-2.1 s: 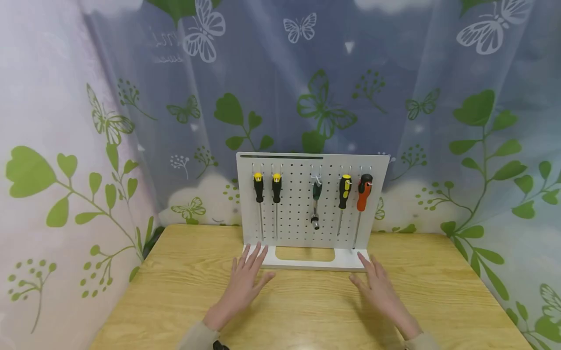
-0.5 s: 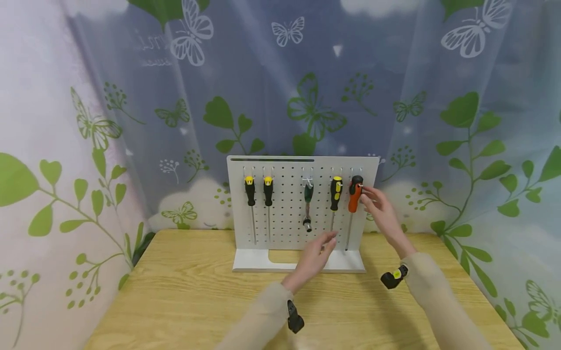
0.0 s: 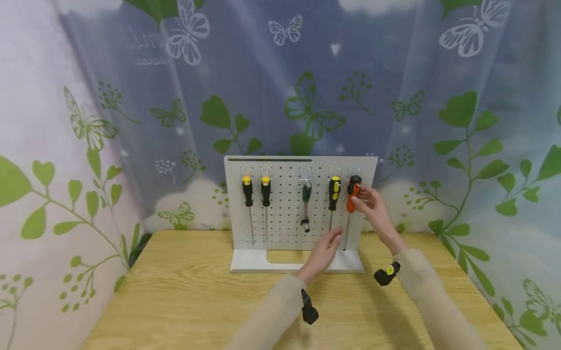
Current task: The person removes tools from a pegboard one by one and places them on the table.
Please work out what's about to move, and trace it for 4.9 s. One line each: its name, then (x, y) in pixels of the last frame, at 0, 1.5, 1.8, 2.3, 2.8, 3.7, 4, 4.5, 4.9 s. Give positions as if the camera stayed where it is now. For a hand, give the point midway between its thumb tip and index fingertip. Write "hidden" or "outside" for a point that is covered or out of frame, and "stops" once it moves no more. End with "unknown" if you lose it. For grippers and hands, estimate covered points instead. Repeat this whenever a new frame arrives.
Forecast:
orange-handled screwdriver: (351, 208) (354, 212) (356, 214) (358, 215) (364, 218) (366, 245) (366, 257) (364, 276) (363, 288)
left hand: (338, 228) (351, 240) (354, 243) (359, 246) (364, 250) (366, 280) (366, 288) (366, 305) (367, 317)
right hand: (353, 192) (354, 196) (355, 197) (358, 198) (362, 199) (364, 222) (363, 234) (359, 250) (359, 261)

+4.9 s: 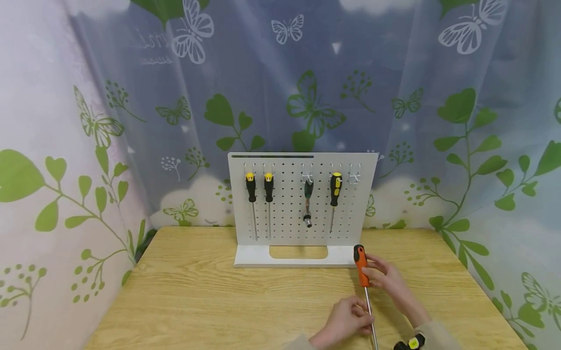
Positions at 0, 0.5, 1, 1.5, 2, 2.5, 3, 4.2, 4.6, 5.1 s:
orange-handled screwdriver: (364, 282) (364, 295) (363, 298) (364, 301) stops
left hand: (367, 310) (367, 322) (368, 320) (370, 320) (371, 319) (368, 318) (357, 299) (325, 235) (324, 217) (327, 214)
right hand: (360, 256) (359, 268) (358, 273) (356, 274) (358, 275) (359, 275) (362, 273) (358, 216) (349, 198) (339, 187)

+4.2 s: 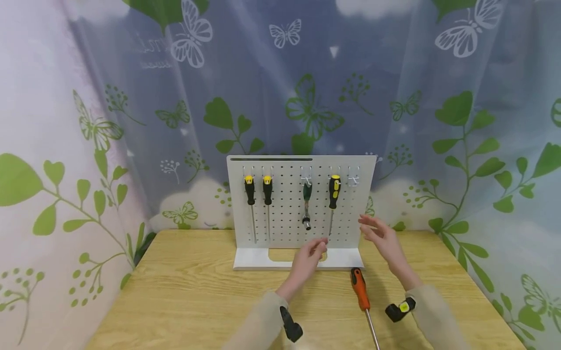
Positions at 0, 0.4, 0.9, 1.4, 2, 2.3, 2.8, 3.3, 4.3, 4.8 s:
screwdriver with black and yellow patterned handle: (333, 205) (333, 205) (333, 205) (335, 207) (337, 208) (338, 210) (341, 213) (346, 221) (342, 260) (341, 282)
left hand: (324, 238) (323, 219) (326, 216) (331, 222) (334, 226) (335, 229) (339, 233) (343, 240) (342, 278) (340, 300)
right hand: (357, 218) (348, 200) (338, 189) (336, 190) (336, 190) (337, 192) (341, 194) (344, 200) (340, 236) (336, 252)

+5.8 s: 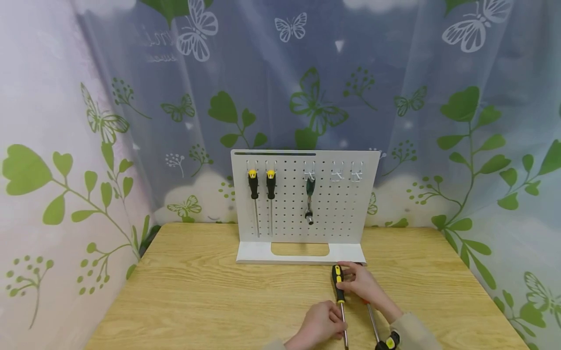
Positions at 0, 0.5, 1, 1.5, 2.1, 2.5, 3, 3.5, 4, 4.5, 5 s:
left hand: (341, 316) (341, 314) (341, 312) (343, 313) (338, 306) (330, 296) (319, 273) (305, 247) (292, 219) (296, 207) (304, 207)
right hand: (334, 270) (332, 271) (333, 269) (334, 270) (334, 271) (333, 272) (334, 270) (336, 243) (331, 206) (320, 189) (311, 189)

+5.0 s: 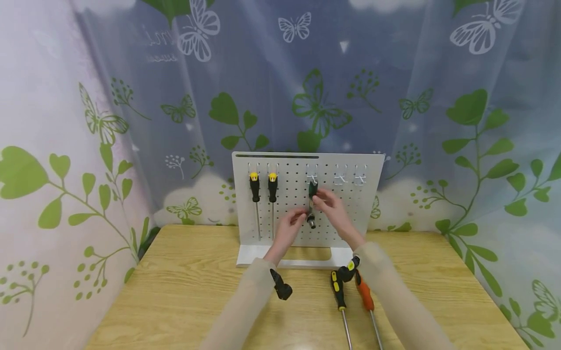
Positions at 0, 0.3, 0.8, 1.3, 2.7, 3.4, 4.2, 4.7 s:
green-handled ratchet wrench: (311, 202) (312, 204) (314, 207) (317, 210) (317, 261) (314, 291) (314, 296) (312, 300)
left hand: (306, 210) (308, 213) (312, 220) (314, 223) (315, 274) (312, 302) (311, 308) (311, 311)
right hand: (314, 192) (312, 194) (313, 195) (315, 196) (316, 235) (311, 260) (310, 266) (308, 273)

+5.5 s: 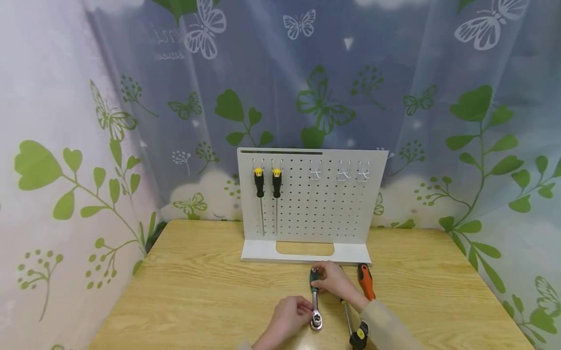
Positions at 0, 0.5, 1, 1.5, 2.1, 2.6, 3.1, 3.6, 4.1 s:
left hand: (312, 306) (310, 303) (303, 287) (288, 265) (272, 228) (275, 216) (282, 218) (284, 221) (283, 225)
right hand: (310, 271) (310, 271) (313, 264) (316, 245) (312, 218) (298, 207) (288, 191) (281, 184) (280, 187)

